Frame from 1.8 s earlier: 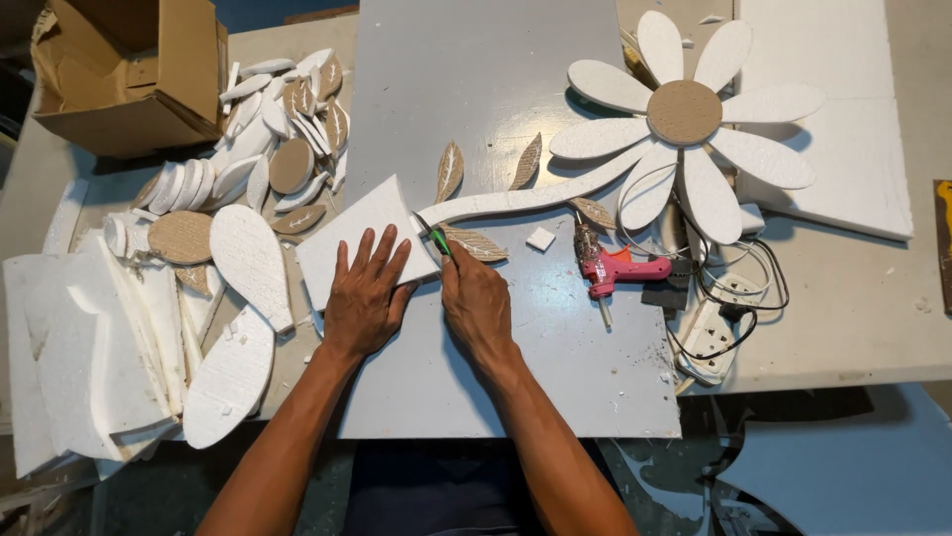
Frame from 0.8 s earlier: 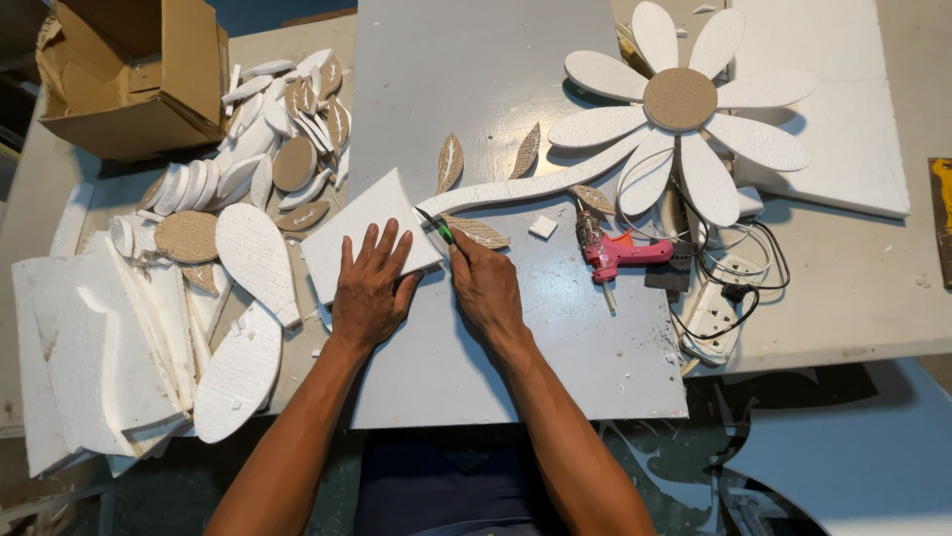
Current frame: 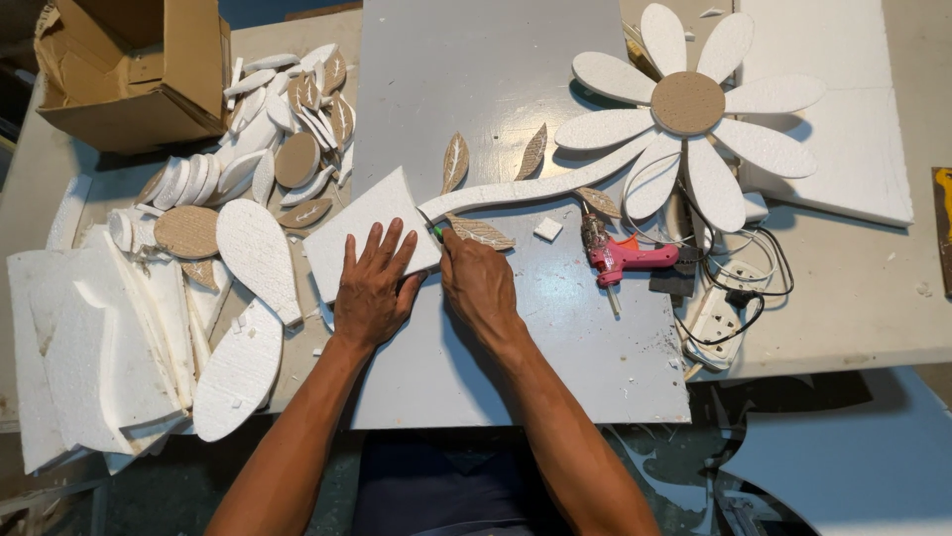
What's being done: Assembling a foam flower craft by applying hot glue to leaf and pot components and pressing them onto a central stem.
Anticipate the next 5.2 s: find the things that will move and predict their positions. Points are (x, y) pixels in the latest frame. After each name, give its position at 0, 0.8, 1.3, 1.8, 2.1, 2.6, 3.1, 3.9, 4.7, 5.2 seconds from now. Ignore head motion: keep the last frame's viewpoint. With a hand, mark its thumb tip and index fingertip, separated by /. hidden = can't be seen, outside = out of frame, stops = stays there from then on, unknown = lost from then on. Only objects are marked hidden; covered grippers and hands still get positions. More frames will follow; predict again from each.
right hand: (444, 250)/(442, 232) (440, 254)/(441, 255) (440, 244)/(445, 256) (437, 244)/(448, 260) (443, 250)/(452, 261) (454, 265)/(450, 258) (452, 243)/(450, 231) (435, 253)/(435, 245) (450, 242)/(448, 242) (464, 253)/(453, 240)

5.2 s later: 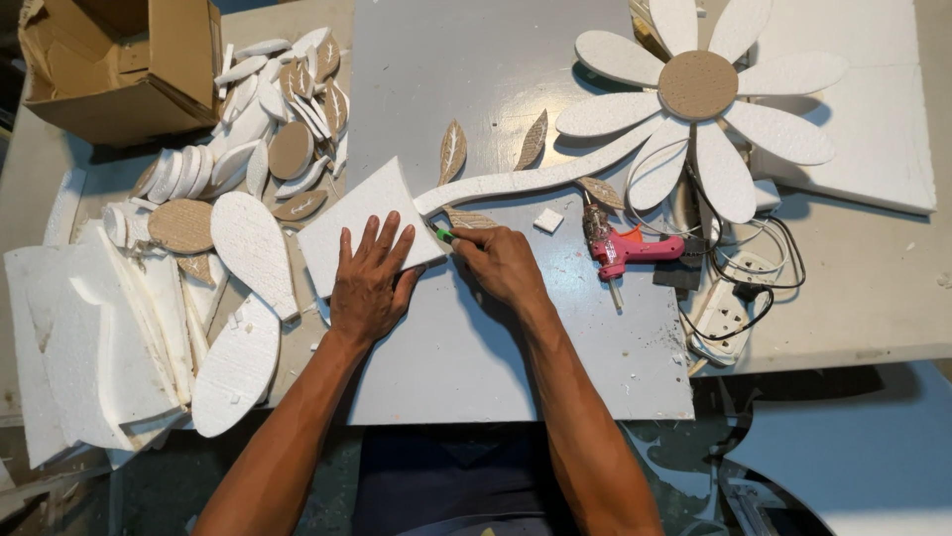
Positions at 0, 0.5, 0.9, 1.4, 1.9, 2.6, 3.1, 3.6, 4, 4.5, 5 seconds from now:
green-handled craft knife: (443, 235) (453, 226) (447, 237) (444, 210) (444, 229) (444, 230) (446, 211) (435, 231) (435, 214) (437, 194) (412, 185)
right hand: (461, 247)/(450, 233) (465, 242)/(460, 226) (457, 252)/(453, 235) (450, 227)/(447, 209) (452, 244)/(448, 230) (450, 244)/(447, 232) (448, 227)/(447, 216) (438, 253)/(436, 237) (439, 224)/(435, 217) (429, 216)/(430, 204) (417, 201)/(421, 204)

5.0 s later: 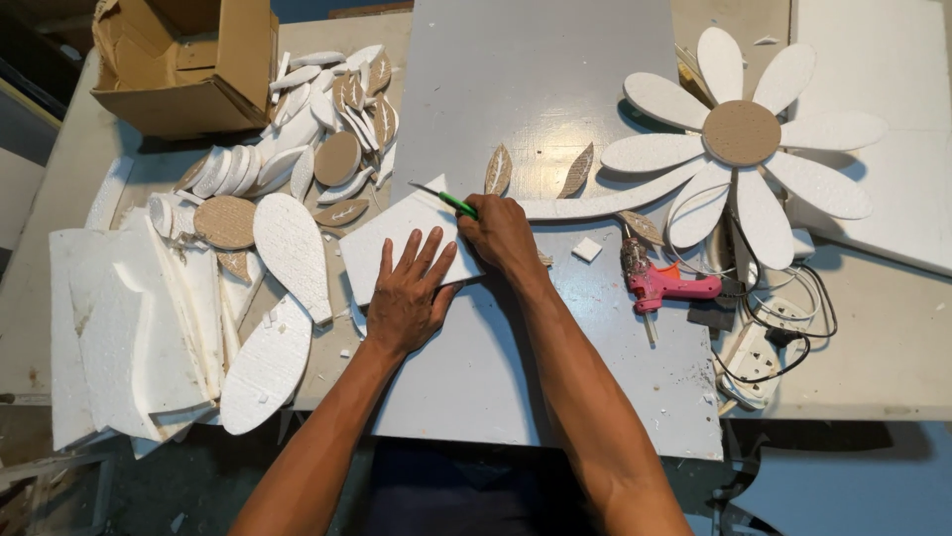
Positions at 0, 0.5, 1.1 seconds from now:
green-handled craft knife: (454, 203) (554, 327) (553, 363)
left hand: (455, 286)/(458, 247) (444, 269)/(432, 231) (426, 247)/(413, 215)
right hand: (461, 219)/(463, 222) (557, 348)/(558, 323) (674, 320)/(645, 275)

